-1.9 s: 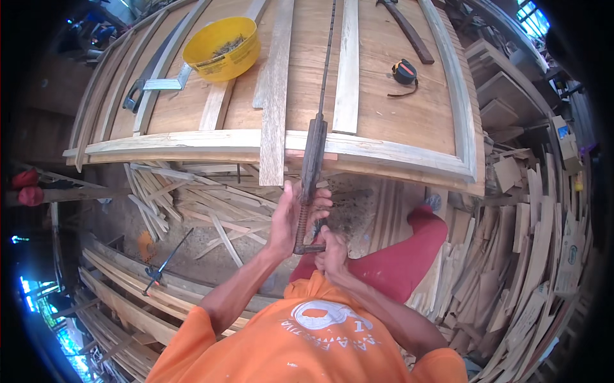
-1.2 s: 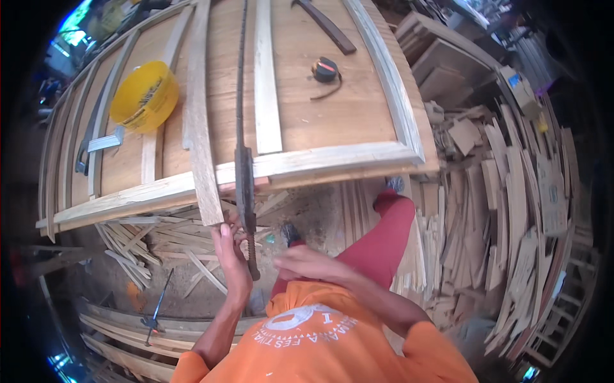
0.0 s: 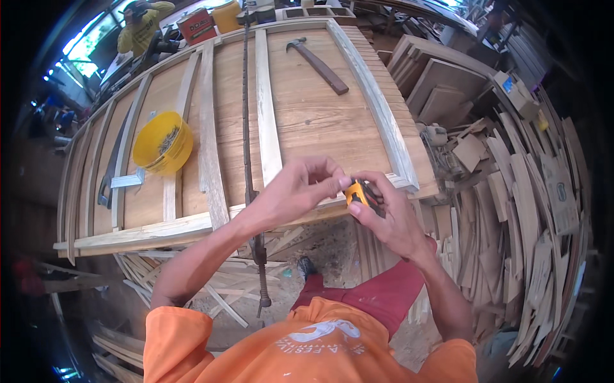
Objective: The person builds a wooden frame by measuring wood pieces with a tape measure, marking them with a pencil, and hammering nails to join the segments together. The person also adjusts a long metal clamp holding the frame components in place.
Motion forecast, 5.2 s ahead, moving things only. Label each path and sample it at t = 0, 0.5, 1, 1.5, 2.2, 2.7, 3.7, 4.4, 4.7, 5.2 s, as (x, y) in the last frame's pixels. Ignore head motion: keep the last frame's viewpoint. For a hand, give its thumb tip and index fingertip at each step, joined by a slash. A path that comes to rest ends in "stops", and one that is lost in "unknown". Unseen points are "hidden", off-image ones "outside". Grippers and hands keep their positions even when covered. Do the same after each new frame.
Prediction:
yellow and black tape measure: (357, 195) (364, 216) (378, 174) (306, 72) (354, 259) (354, 259) (350, 259) stops
left hand: (346, 180)/(343, 183) (352, 198)/(349, 201) (249, 31)/(255, 45) (151, 174)/(151, 155) (131, 159)/(137, 134) (127, 165)/(132, 140) (138, 170)/(143, 142) (333, 258)/(340, 252) (337, 252)/(348, 246) (339, 242)/(349, 239)
right hand: (351, 209)/(357, 177) (357, 226)/(365, 185) (379, 152)/(368, 167) (303, 58)/(302, 67) (349, 247)/(349, 250) (346, 249)/(351, 249) (343, 248)/(347, 250) (342, 248)/(348, 247) (356, 242)/(352, 241) (346, 94)/(356, 96)

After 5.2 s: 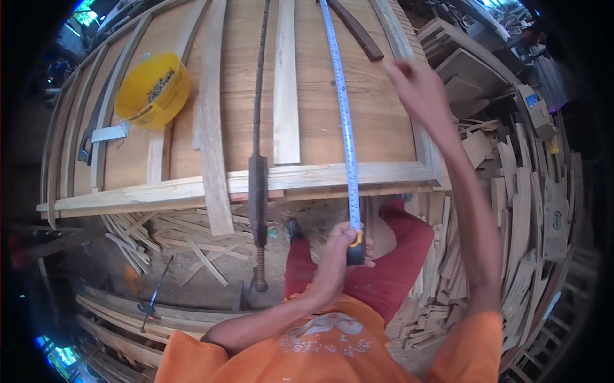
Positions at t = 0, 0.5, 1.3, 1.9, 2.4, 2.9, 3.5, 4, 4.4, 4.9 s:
yellow and black tape measure: (355, 248) (356, 252) (358, 250) (358, 250) (356, 248) (356, 243) (351, 240) (351, 241) (352, 241) (350, 266)
claw hammer with wooden handle: (355, 28) (407, 42) (437, 129) (438, 134) (433, 109) (436, 130) (441, 144) (440, 137) (441, 143) (441, 163)
left hand: (350, 227)/(359, 223) (350, 234)/(357, 230) (352, 233)/(360, 227) (351, 232)/(360, 228) (349, 231)/(358, 228) (347, 224)/(356, 221) (345, 222)/(326, 199) (345, 225)/(325, 198) (347, 222)/(325, 200) (357, 252)/(330, 223)
right hand: (389, 64)/(395, 68) (357, 18)/(366, 19) (480, 150)/(458, 121) (486, 147)/(457, 122) (483, 131)/(455, 100) (485, 136)/(456, 113) (489, 161)/(459, 134) (489, 145)/(456, 122) (493, 152)/(459, 133) (469, 211)/(464, 167)

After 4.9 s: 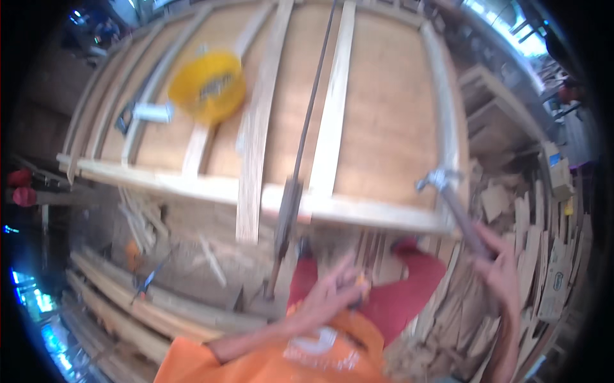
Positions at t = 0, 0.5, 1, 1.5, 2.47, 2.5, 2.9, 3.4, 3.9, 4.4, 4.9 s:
yellow and black tape measure: (358, 290) (250, 275) (107, 223) (115, 308) (308, 321) (309, 323) (320, 323) (326, 324) (317, 289) (398, 204) (413, 269)
claw hammer with wooden handle: (459, 213) (425, 207) (378, 199) (341, 194) (408, 343) (408, 341) (406, 340) (468, 222) (388, 103) (380, 108) (380, 108)
left hand: (368, 279)/(348, 248) (349, 85)/(335, 31) (98, 223)/(100, 180) (104, 315)/(105, 279) (310, 343)/(326, 303) (311, 343)/(327, 306) (328, 341)/(334, 299) (334, 344)/(341, 309) (330, 309)/(326, 264) (405, 212)/(395, 184) (412, 256)/(410, 246)
right hand: (475, 259)/(478, 219) (455, 255)/(463, 241) (427, 257)/(428, 235) (377, 251)/(347, 223) (399, 338)/(395, 343) (399, 337)/(396, 342) (397, 334)/(391, 343) (452, 261)/(465, 235) (380, 105)/(389, 104) (414, 240)/(406, 182) (410, 281)/(431, 237)

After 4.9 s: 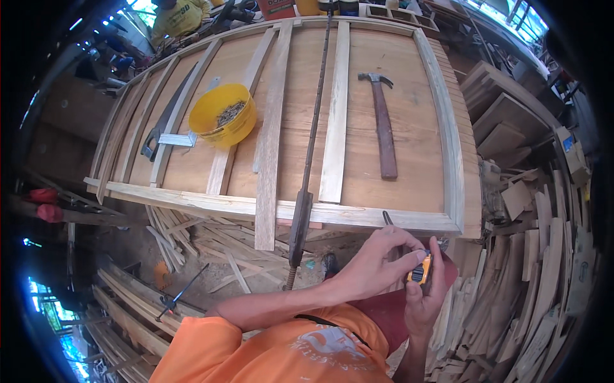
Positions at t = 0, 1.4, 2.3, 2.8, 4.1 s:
yellow and black tape measure: (420, 269) (295, 77) (240, 64) (244, 65) hidden
left hand: (417, 256)/(417, 248) (303, 70)/(302, 70) (242, 54)/(242, 55) (243, 54)/(241, 60) (259, 51)/(249, 38)
right hand: (415, 280)/(438, 238) (471, 226)/(470, 206) (499, 250)/(495, 239) (387, 143)/(403, 120) (410, 128)/(416, 116)

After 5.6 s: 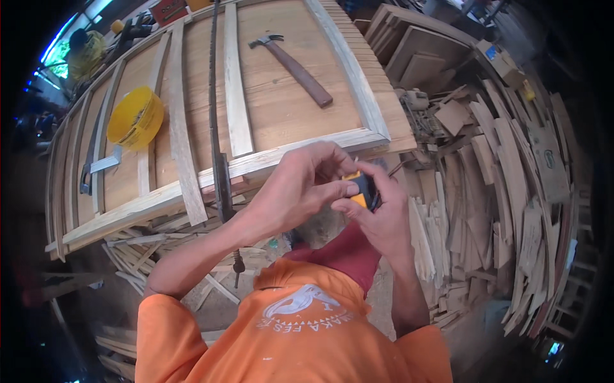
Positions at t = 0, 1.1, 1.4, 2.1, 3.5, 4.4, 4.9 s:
yellow and black tape measure: (359, 190) (423, 260) (448, 260) (310, 80) (361, 232) (357, 225) (357, 228)
left hand: (353, 180)/(349, 170) (406, 226)/(395, 229) (280, 22)/(279, 32) (273, 9)/(274, 12) (269, 24)/(272, 27) stops
right hand: (331, 206)/(356, 166) (416, 259)/(415, 240) (434, 250)/(431, 249) (291, 44)/(299, 62) (350, 200)/(358, 194) stops

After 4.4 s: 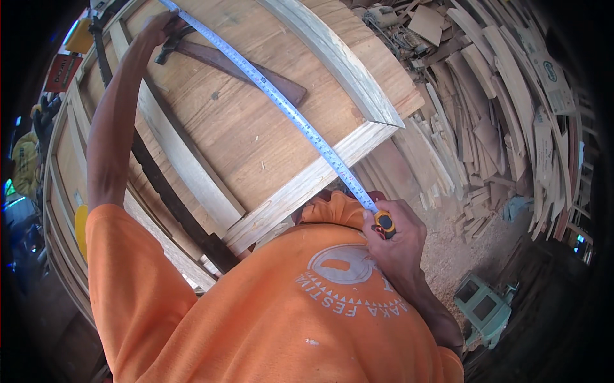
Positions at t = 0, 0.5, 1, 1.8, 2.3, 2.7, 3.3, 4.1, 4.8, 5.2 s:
right hand: (369, 215)/(379, 206) (370, 213)/(379, 205) (369, 212)/(379, 205) (370, 212)/(379, 205) (370, 211)/(379, 204) (369, 212)/(378, 204) (368, 212)/(377, 206) (368, 213)/(378, 209) (364, 215)/(373, 211) (354, 226)/(366, 209)

